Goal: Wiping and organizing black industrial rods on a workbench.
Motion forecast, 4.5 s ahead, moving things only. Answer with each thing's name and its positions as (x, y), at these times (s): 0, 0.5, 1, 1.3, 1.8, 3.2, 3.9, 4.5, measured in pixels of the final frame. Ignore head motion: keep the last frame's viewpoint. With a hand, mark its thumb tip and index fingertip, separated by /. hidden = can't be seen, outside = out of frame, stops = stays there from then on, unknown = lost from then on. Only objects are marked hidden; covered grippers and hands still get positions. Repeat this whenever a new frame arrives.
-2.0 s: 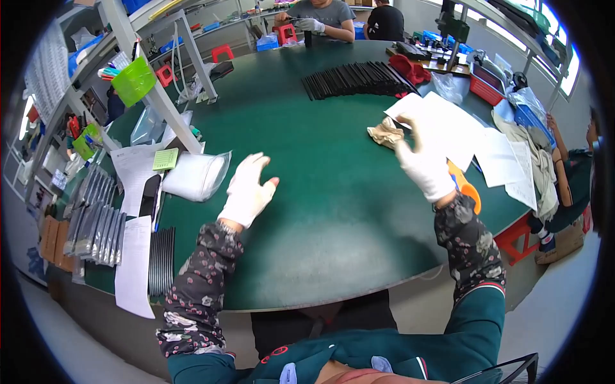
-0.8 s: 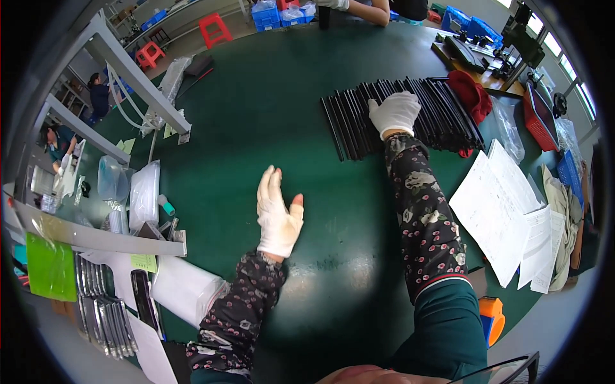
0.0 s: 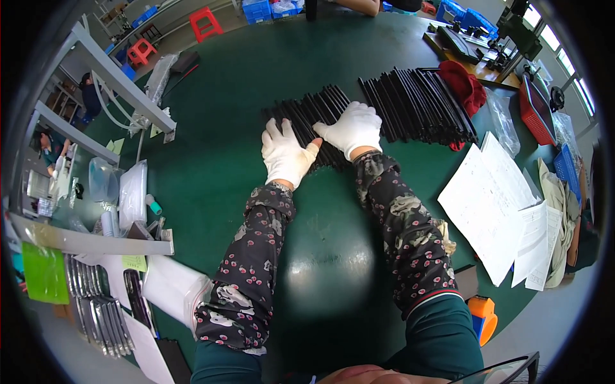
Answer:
batch of black rods: (312, 125) (309, 220) (317, 336) (304, 368) (323, 367) (327, 370) (321, 363) (322, 363)
pair of black rods: hidden (299, 181) (299, 181) (299, 181) (299, 181) (254, 269) outside (262, 382)
left hand: (317, 143)/(282, 121) (311, 285)/(277, 266) outside outside outside (263, 343)/(253, 331) outside outside
right hand: (319, 126)/(356, 114) (318, 275)/(363, 254) outside outside outside outside outside outside

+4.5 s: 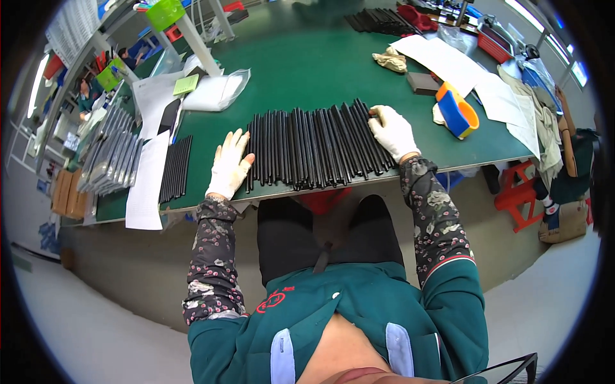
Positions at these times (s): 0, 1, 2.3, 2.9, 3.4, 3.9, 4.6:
batch of black rods: (315, 147) (298, 146) (339, 121) (359, 114) (359, 116) (368, 121) (377, 116)
orange and blue tape dispenser: (456, 110) (456, 110) (456, 110) (456, 110) (474, 93) stops
left hand: (251, 158)/(246, 134) (250, 156)/(243, 134) (374, 137)/(379, 108) (418, 136)/(424, 109) (436, 133)/(439, 112) (409, 96)/(405, 76) (382, 133)/(393, 109)
right hand: (371, 119)/(371, 113) (361, 117)/(365, 107) (399, 117)/(396, 95) (442, 95)/(447, 87) (473, 100)/(478, 98) (421, 116)/(419, 99) (423, 147)/(416, 115)

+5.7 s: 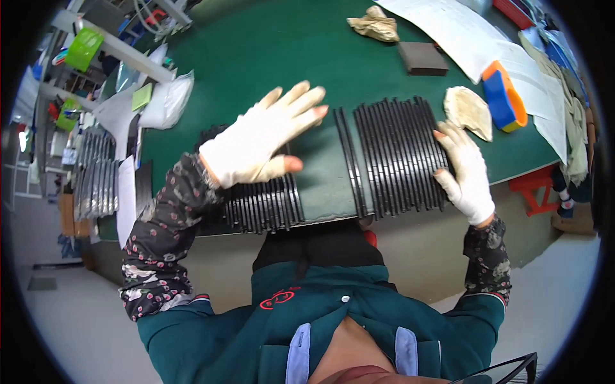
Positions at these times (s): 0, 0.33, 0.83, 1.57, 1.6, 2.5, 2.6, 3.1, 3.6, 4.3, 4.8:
batch of black rods: (346, 168) (297, 171) (312, 163) (323, 160) (324, 159) (287, 182) (270, 186) (187, 202) (194, 190) (187, 191) (181, 193)
left hand: (303, 179)/(322, 108) (294, 210)/(306, 159) (363, 197)/(381, 144) (378, 214)/(394, 147) (359, 218)/(377, 149) (223, 220)/(226, 166) (204, 219)/(205, 177) (159, 233)/(158, 190) (164, 220)/(156, 185) (158, 227)/(148, 192) (175, 231)/(156, 194)
right hand: (430, 171)/(436, 133) (428, 173)/(438, 133) (427, 173)/(437, 128) (448, 160)/(450, 120) (449, 158)/(451, 119) (449, 168)/(446, 127) (438, 169)/(439, 128) (203, 236)/(179, 201) (179, 236)/(156, 208) (183, 237)/(158, 209) (179, 248)/(162, 214)

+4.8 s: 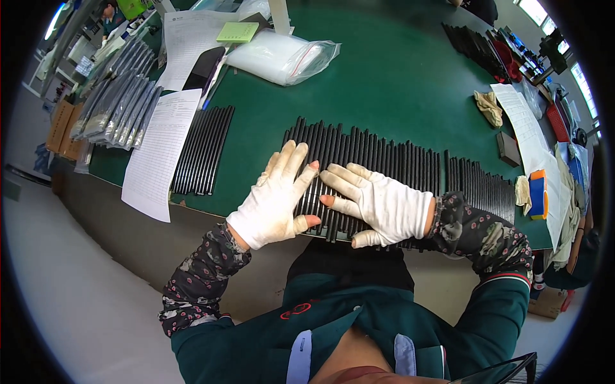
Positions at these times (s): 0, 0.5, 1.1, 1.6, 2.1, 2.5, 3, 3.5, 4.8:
batch of black rods: (389, 182) (379, 193) (372, 194) (385, 201) (393, 194) (392, 193) (388, 198) (398, 199) (386, 196)
left hand: (314, 221)/(315, 161) (325, 248)/(357, 205) (296, 248)/(314, 201) (300, 244)/(328, 204) (316, 234)/(327, 175) (291, 200)/(301, 142) (318, 214)/(322, 160) (333, 213)/(344, 163) (398, 273)/(431, 235)
right hand: (350, 248)/(325, 194) (352, 107)/(323, 103) (298, 85)/(278, 90) (337, 89)/(313, 87) (362, 250)/(344, 201) (326, 238)/(305, 186) (400, 238)/(391, 186) (398, 240)/(391, 188) (434, 116)/(402, 110)

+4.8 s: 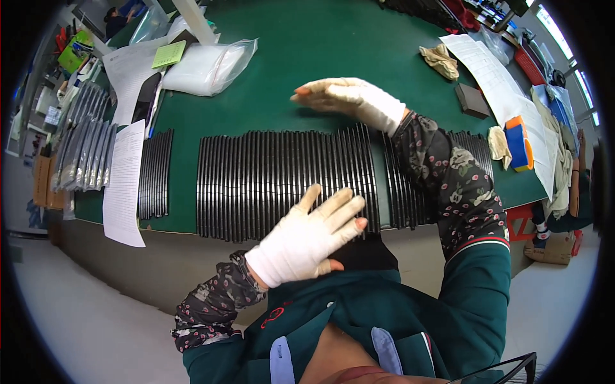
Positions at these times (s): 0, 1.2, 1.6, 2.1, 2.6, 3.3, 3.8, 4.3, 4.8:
batch of black rods: (332, 180) (373, 179) (361, 181) (384, 177) (387, 175) (341, 183) stops
crumpled beige rag: (439, 61) (439, 61) (439, 61) (439, 61) (439, 61) (438, 58) (368, 203) (351, 222) (338, 246)
left hand: (333, 268)/(360, 224) (410, 266)/(431, 224) (444, 244)/(462, 230) (441, 243)/(468, 223) (434, 265)/(466, 243) (377, 258)/(389, 219) (371, 289)/(349, 206) (315, 365)/(316, 289) (299, 337)/(298, 302)
right hand: (325, 88)/(298, 91) (439, 195)/(419, 149) (424, 76)/(394, 84) (490, 105)/(486, 92) (525, 138)/(521, 137) (452, 60)/(458, 58) (433, 258)/(415, 235) (371, 334)/(366, 340) (357, 321)/(356, 277)

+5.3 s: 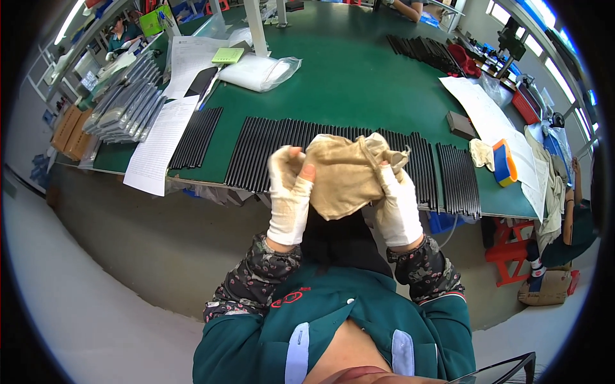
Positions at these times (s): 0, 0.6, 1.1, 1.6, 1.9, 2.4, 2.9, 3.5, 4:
batch of black rods: (341, 158) (341, 158) (341, 158) (341, 158) (341, 158) (341, 158) (341, 158) (341, 158) (320, 162)
crumpled beige rag: (348, 175) (352, 164) (363, 171) (355, 170) (335, 176) (365, 178) (330, 173) (330, 176) (285, 104)
left hand: (311, 164)/(298, 148) (310, 167)/(313, 168) (327, 170)/(325, 170) (341, 178)/(338, 173) (335, 174)/(329, 160) (368, 209)/(359, 204) (305, 162)/(319, 152) (314, 191)/(300, 156) (225, 164)/(212, 150)
right hand: (380, 160)/(368, 149) (397, 160)/(376, 147) (404, 158)/(378, 145) (390, 167)/(360, 155) (344, 217)/(345, 181) (371, 180)/(394, 190) (340, 233)/(347, 220) (323, 180)/(324, 156) (264, 94)/(263, 85)

